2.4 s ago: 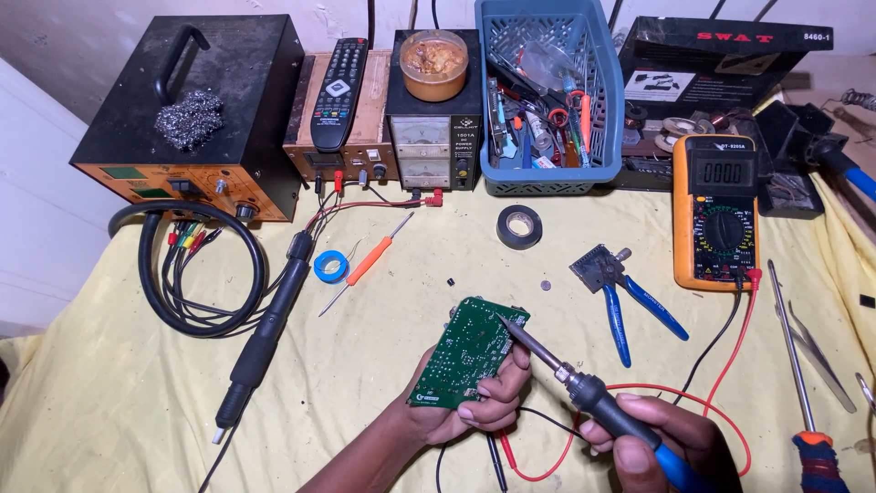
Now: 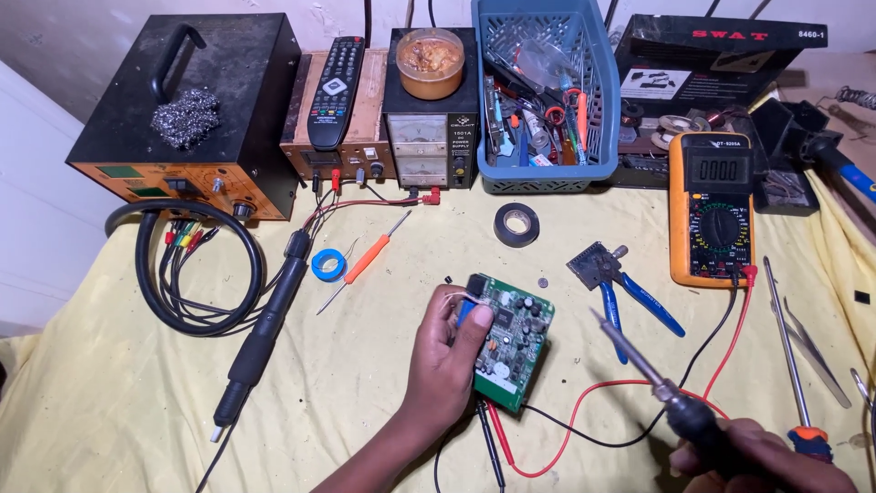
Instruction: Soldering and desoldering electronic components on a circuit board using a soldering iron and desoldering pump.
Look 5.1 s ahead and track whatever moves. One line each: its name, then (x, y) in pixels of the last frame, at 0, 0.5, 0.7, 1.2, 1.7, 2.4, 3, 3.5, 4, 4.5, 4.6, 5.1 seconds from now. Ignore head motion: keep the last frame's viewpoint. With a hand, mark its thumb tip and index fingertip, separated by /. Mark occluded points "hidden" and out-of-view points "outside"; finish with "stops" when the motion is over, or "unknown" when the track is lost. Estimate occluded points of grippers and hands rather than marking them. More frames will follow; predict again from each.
green circuit board: (504, 340) (475, 246) (499, 213) (522, 198) (530, 185) (514, 239) (464, 293) (466, 327) (471, 332) (474, 335) (476, 336) (483, 337)
blue-handled soldering iron: hidden (692, 392) (691, 392) (682, 391) (682, 391) (681, 390) (661, 385) (603, 398) (591, 397) (590, 398) (592, 397) (613, 394)
left hand: (483, 311)/(482, 314) (453, 256)/(437, 238) (466, 224)/(446, 201) (489, 199)/(458, 184) (494, 200)/(467, 176) (499, 245)/(482, 219) (454, 265)/(481, 256) (434, 269)/(506, 312) (421, 283)/(515, 313) (436, 288)/(506, 307) (446, 293)/(493, 303) (472, 296)/(494, 313)

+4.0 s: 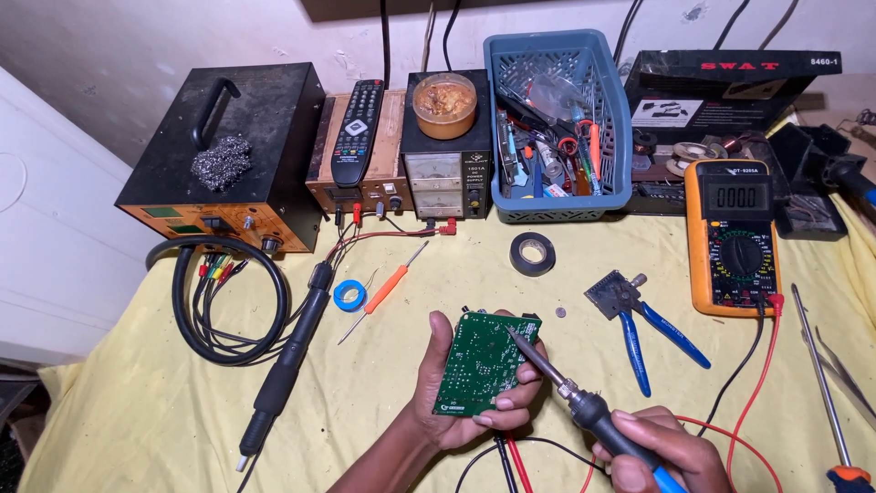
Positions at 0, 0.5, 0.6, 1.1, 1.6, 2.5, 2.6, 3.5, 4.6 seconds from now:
green circuit board: (486, 363) (489, 366) (491, 367) (499, 368) (499, 368) (488, 362) (486, 364) (511, 363) (544, 369)
blue-handled soldering iron: (609, 431) (609, 432) (610, 432) (631, 430) (622, 439) (689, 442) (691, 442) (702, 445) (710, 474)
left hand: (437, 314)/(529, 344) (452, 319)/(521, 338) (461, 324)/(507, 333) (487, 327)/(510, 344) (489, 323)/(532, 354) (459, 308)/(530, 354) (453, 304)/(528, 359) (492, 307)/(547, 338) (534, 351)/(530, 362)
right hand: (619, 457)/(621, 411) (617, 455)/(618, 411) (616, 452)/(617, 414) (620, 444)/(610, 415) (601, 438)/(593, 422) (697, 472)/(695, 431) (700, 471)/(698, 431) (711, 472)/(702, 433) (695, 465)/(687, 440)

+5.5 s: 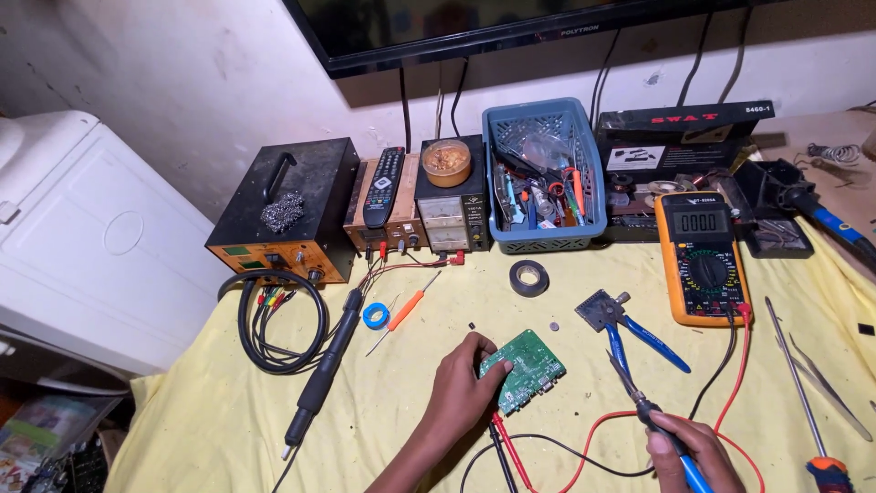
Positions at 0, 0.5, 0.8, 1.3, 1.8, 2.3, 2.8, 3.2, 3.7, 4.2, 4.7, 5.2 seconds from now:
blue-handled soldering iron: (657, 427) (660, 429) (665, 444) (634, 422) (615, 423) (610, 427) (598, 422) (591, 428) (584, 426) stops
small blue solder wire spool: (375, 315) (382, 311) (381, 304) (485, 345) (484, 356) (483, 367) (479, 357) (484, 358) (486, 361) (486, 361) (486, 359) (454, 332)
left hand: (508, 363)/(493, 359) (392, 312)/(391, 295) (386, 311)/(383, 294) (505, 338)/(509, 345) (517, 365)/(489, 360) (497, 354)/(492, 366) (499, 347)/(499, 350) (505, 348)/(501, 353) (505, 349)/(502, 354) (506, 351)/(502, 356) (506, 350)/(502, 355) (473, 320)/(470, 323)
right hand: (652, 436)/(652, 419) (654, 438)/(652, 420) (653, 438)/(651, 421) (612, 413)/(619, 394) (594, 424)/(603, 398) (594, 423)/(606, 400) (583, 414)/(588, 400) (572, 422)/(577, 406) (567, 421)/(572, 405) (563, 420)/(567, 402) stops

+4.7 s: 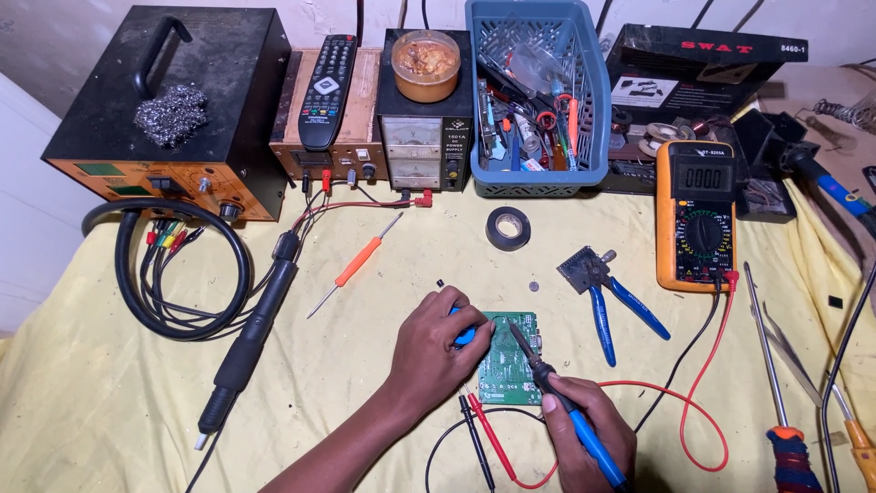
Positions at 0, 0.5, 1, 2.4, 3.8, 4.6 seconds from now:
small blue solder wire spool: (464, 331) (427, 301) (410, 288) (390, 292) stops
black and teal desoldering pump: (244, 351) (244, 351) (244, 351) (253, 339) (443, 242) (448, 244)
left hand: (490, 323)/(483, 327) (455, 287)/(448, 290) (420, 274)/(423, 277) (274, 342)/(255, 308) (444, 231)/(443, 215) (450, 237)/(457, 231)
right hand: (549, 398)/(551, 378) (547, 400)/(550, 379) (548, 400)/(552, 379) (566, 399)/(571, 380) (547, 398)/(551, 377) (546, 397)/(550, 376)

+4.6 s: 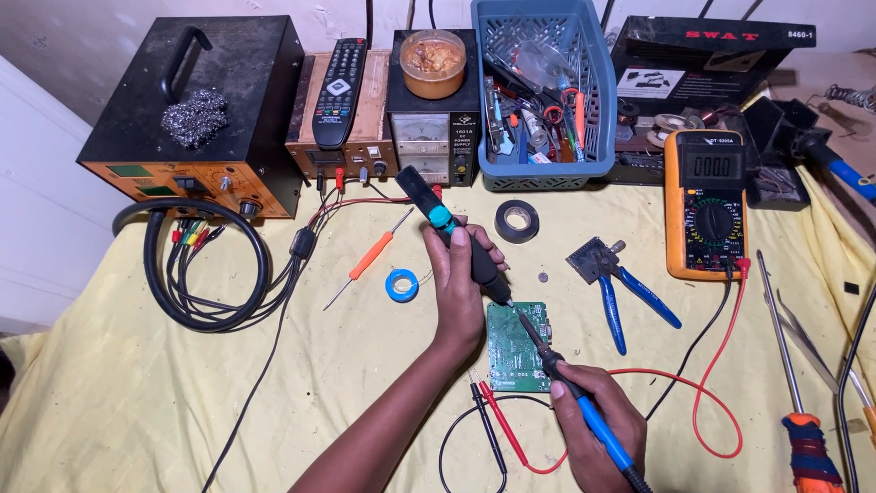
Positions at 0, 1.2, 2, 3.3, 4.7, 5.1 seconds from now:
black and teal desoldering pump: (457, 238) (465, 241) (482, 243) (425, 270) (444, 238) (444, 239)
left hand: (459, 231)/(465, 226) (469, 236)/(475, 229) (493, 246)/(496, 237) (419, 257)/(449, 259) (455, 225)/(439, 206) (456, 225)/(442, 226)

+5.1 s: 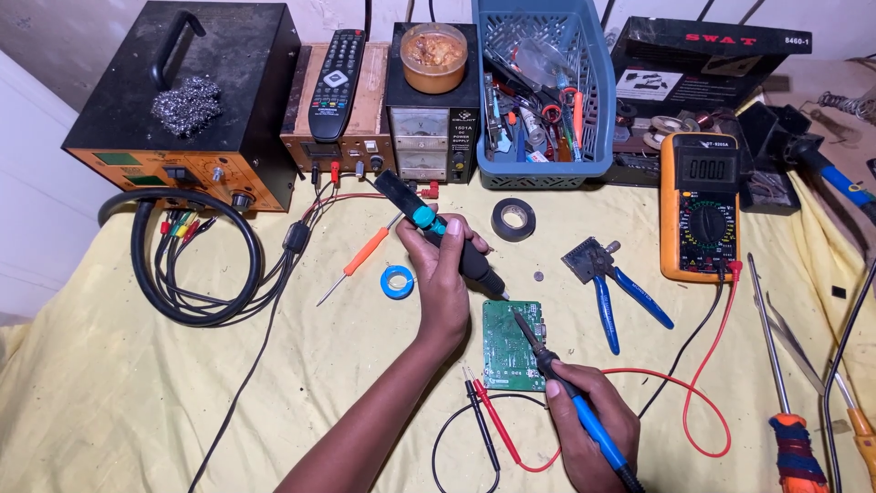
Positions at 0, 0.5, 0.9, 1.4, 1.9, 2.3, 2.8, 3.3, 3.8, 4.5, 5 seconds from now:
black and teal desoldering pump: (442, 236) (454, 239) (477, 238) (506, 246) (479, 234) (456, 232) (464, 234) (466, 233) (470, 234) (403, 230) (466, 230)
left hand: (454, 221)/(440, 223) (463, 226)/(448, 213) (493, 234)/(482, 216) (525, 246)/(515, 222) (501, 234)/(486, 216) (469, 220)/(467, 206) (478, 223)/(476, 210) (481, 223)/(478, 209) (481, 226)/(484, 210) (360, 188)/(407, 232) (487, 222)/(480, 206)
right hand: (553, 386)/(556, 366) (555, 382)/(560, 363) (554, 383)/(559, 365) (556, 384)/(559, 365) (572, 387)/(577, 367) (556, 386)/(560, 366) (553, 385)/(556, 367) (559, 377)/(566, 357) (559, 379)/(563, 360) stops

